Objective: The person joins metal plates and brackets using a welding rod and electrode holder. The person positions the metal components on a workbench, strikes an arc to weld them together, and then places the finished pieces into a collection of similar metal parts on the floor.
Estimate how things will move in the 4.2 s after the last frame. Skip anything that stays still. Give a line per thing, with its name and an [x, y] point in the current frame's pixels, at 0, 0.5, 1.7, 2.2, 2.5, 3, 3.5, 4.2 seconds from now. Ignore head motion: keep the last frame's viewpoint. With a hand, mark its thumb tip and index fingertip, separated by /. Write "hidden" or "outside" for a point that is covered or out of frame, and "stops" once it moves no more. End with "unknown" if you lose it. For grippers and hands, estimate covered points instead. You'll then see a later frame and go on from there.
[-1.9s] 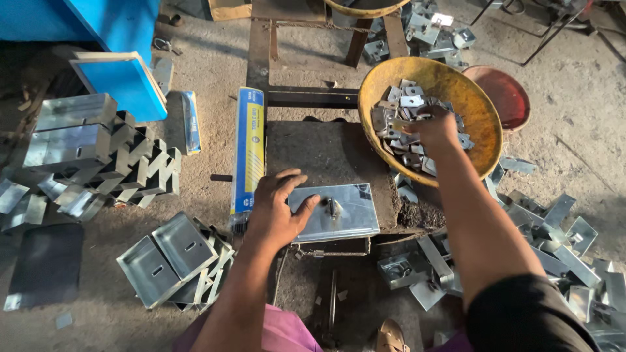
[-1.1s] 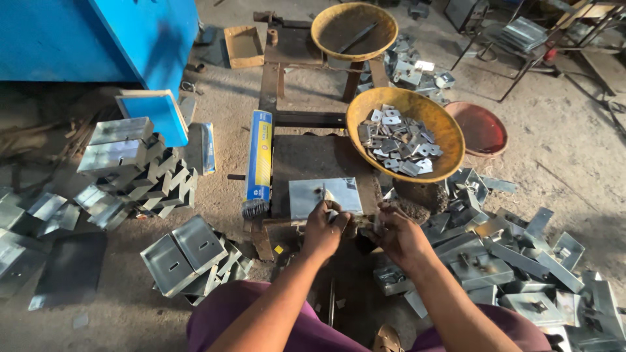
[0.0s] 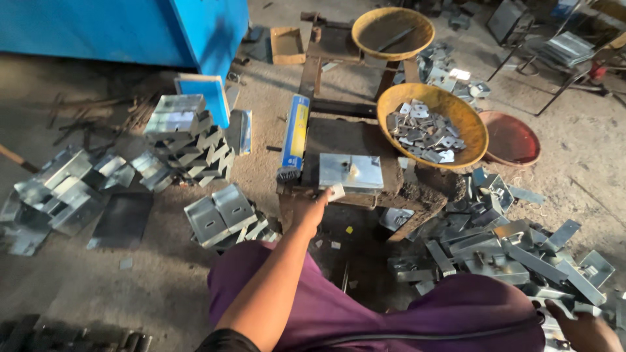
electrode holder with welding rod and cable: [548, 311] [537, 256] [378, 210] stops
right hand: [545, 305]/[562, 298] [544, 244]/[557, 232] [366, 237]/[388, 218] [360, 237]/[382, 217] [358, 239]/[380, 221] [361, 237]/[378, 218] stops

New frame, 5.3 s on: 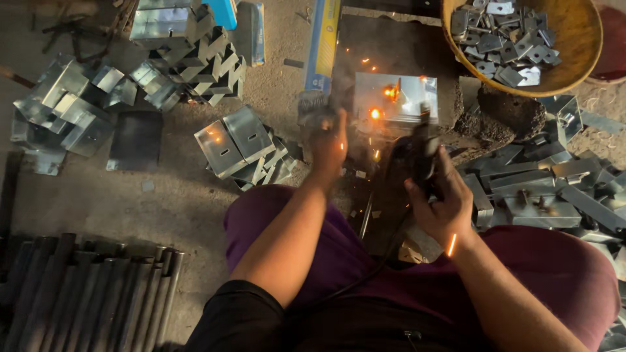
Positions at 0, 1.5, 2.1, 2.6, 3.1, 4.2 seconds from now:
small metal bracket with hole: [365, 123] hidden hidden hidden hidden [351, 126]
electrode holder with welding rod and cable: [419, 154] [339, 165] [336, 166] [340, 168] [359, 155] [566, 124]
left hand: [343, 113]/[337, 131] [258, 87]/[272, 99] [259, 84]/[271, 96] [262, 83]/[267, 99] [267, 88]/[278, 99] [392, 91]/[387, 91]
right hand: [412, 183]/[433, 149] [350, 189]/[347, 164] [351, 191]/[348, 167] [350, 193]/[347, 167] [383, 173]/[387, 157] [559, 135]/[562, 122]

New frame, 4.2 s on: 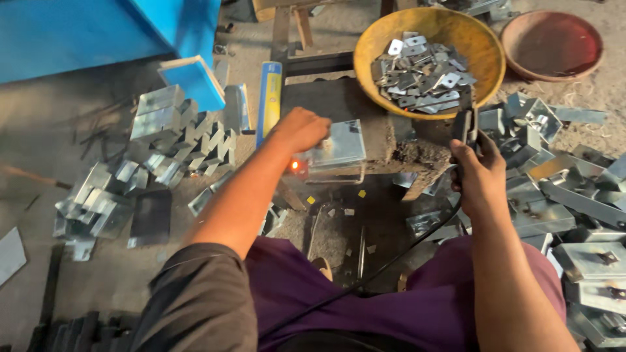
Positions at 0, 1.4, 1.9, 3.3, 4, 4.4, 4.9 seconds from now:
rectangular metal box with center lug: [335, 146] [321, 147] stops
small metal bracket with hole: [298, 171] [336, 118] stops
electrode holder with welding rod and cable: [464, 132] [423, 163] [405, 157] [347, 193] [350, 190] stops
left hand: [322, 135]/[320, 135] [298, 176]/[295, 158] [303, 186]/[289, 167] [301, 175]/[304, 184] [299, 176]/[299, 177] stops
right hand: [457, 144]/[464, 130] [407, 187]/[440, 154] [392, 180]/[413, 151] [339, 228]/[359, 185] [343, 219]/[360, 185] stops

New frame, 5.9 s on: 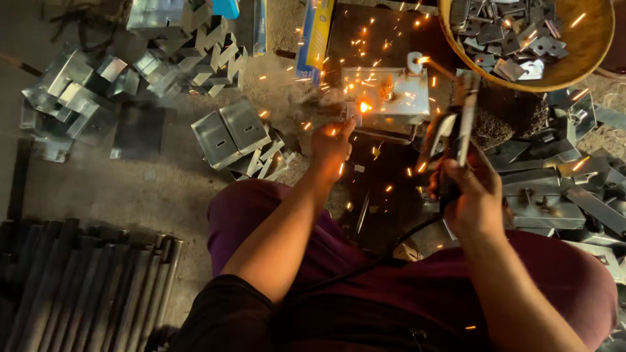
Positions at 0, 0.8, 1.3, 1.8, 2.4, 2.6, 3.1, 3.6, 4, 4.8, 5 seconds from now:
rectangular metal box with center lug: [385, 94] [385, 94] [385, 94] [385, 94] [385, 94] [385, 94] [385, 94] [385, 94] [385, 94] [374, 96] [361, 96]
small metal bracket with hole: [415, 63] [415, 63] [415, 63] [415, 63] [415, 63] [415, 63] hidden hidden hidden [402, 61] hidden
small metal bracket with hole: [353, 112] [341, 125] [341, 125] [341, 125] [341, 125] [341, 125] hidden hidden hidden [337, 123] hidden
electrode holder with welding rod and cable: [453, 137] [301, 190] [291, 185] [289, 190] [284, 181] [288, 180] [287, 181] [290, 183] [305, 175] outside outside
left hand: [353, 121]/[351, 128] [392, 187]/[385, 173] [396, 174]/[389, 161] [396, 165]/[390, 153] [395, 165]/[389, 153] [395, 166]/[389, 153] [392, 170]/[388, 157] [392, 170]/[387, 157] [388, 171]/[385, 159] [372, 125]/[378, 129] [358, 108]/[359, 116]
right hand: [448, 166]/[451, 148] [325, 216]/[317, 181] [320, 207]/[312, 174] [319, 205]/[309, 173] [320, 208]/[310, 174] [321, 205]/[313, 171] [319, 199]/[311, 169] [319, 201]/[309, 185] [324, 204]/[326, 178] outside outside/[616, 288]

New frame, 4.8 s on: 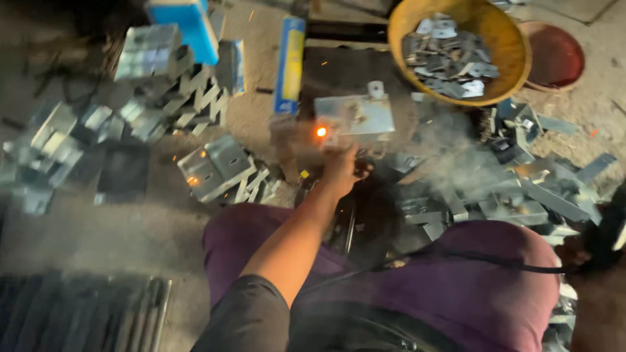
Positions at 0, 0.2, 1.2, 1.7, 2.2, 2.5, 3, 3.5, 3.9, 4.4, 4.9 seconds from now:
rectangular metal box with center lug: [355, 118] [353, 118] outside hidden hidden hidden hidden hidden hidden hidden hidden
electrode holder with welding rod and cable: [597, 244] [593, 272] [612, 308] [622, 328] [621, 335] [620, 339] [620, 339] [620, 339] hidden hidden hidden
rectangular metal box with center lug: hidden hidden [411, 223] [411, 223] [411, 223] [411, 223] [411, 223] [398, 224] [378, 213] [365, 121] [364, 122]
left hand: [355, 144]/[360, 147] [343, 130]/[343, 137] outside [424, 102]/[408, 109] [382, 149]/[369, 152] [387, 146]/[373, 152] [393, 144]/[382, 148] [396, 144]/[385, 146] [390, 131]/[379, 141] [317, 99]/[322, 107] [340, 128]/[326, 119]
right hand: [618, 232]/[596, 220] [598, 278]/[575, 268] [597, 326]/[576, 323] [621, 302]/[614, 299] [502, 193]/[503, 195] [461, 211]/[465, 217] [397, 232]/[396, 223] [396, 222]/[395, 207] [397, 230]/[395, 196] [403, 124]/[415, 113] [397, 131]/[420, 105]

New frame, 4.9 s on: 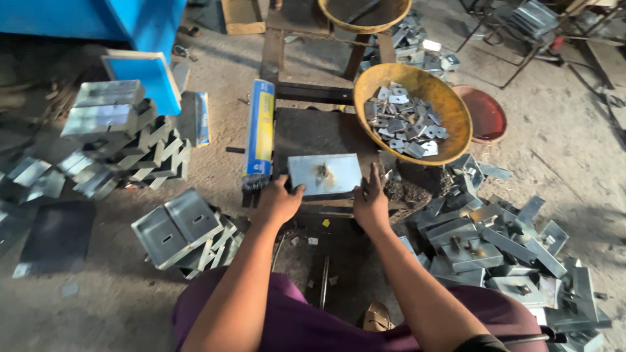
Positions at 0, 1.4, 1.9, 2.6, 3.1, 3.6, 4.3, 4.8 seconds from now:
small metal bracket with hole: hidden [399, 111] [378, 113] [366, 206] [362, 208] [368, 213] [381, 215] [368, 216]
left hand: [302, 186]/[287, 176] [309, 156]/[301, 152] [310, 156]/[303, 154] [359, 187]/[371, 195] [361, 200]/[367, 202] [368, 210]/[373, 215] [383, 212]/[382, 219] [375, 215]/[372, 217]
right hand: [357, 187]/[376, 161] [394, 119]/[398, 108] [376, 121]/[373, 97] [369, 206]/[364, 189] [409, 168]/[418, 155] [419, 119]/[442, 107] [388, 135]/[407, 103] [435, 146]/[442, 130]

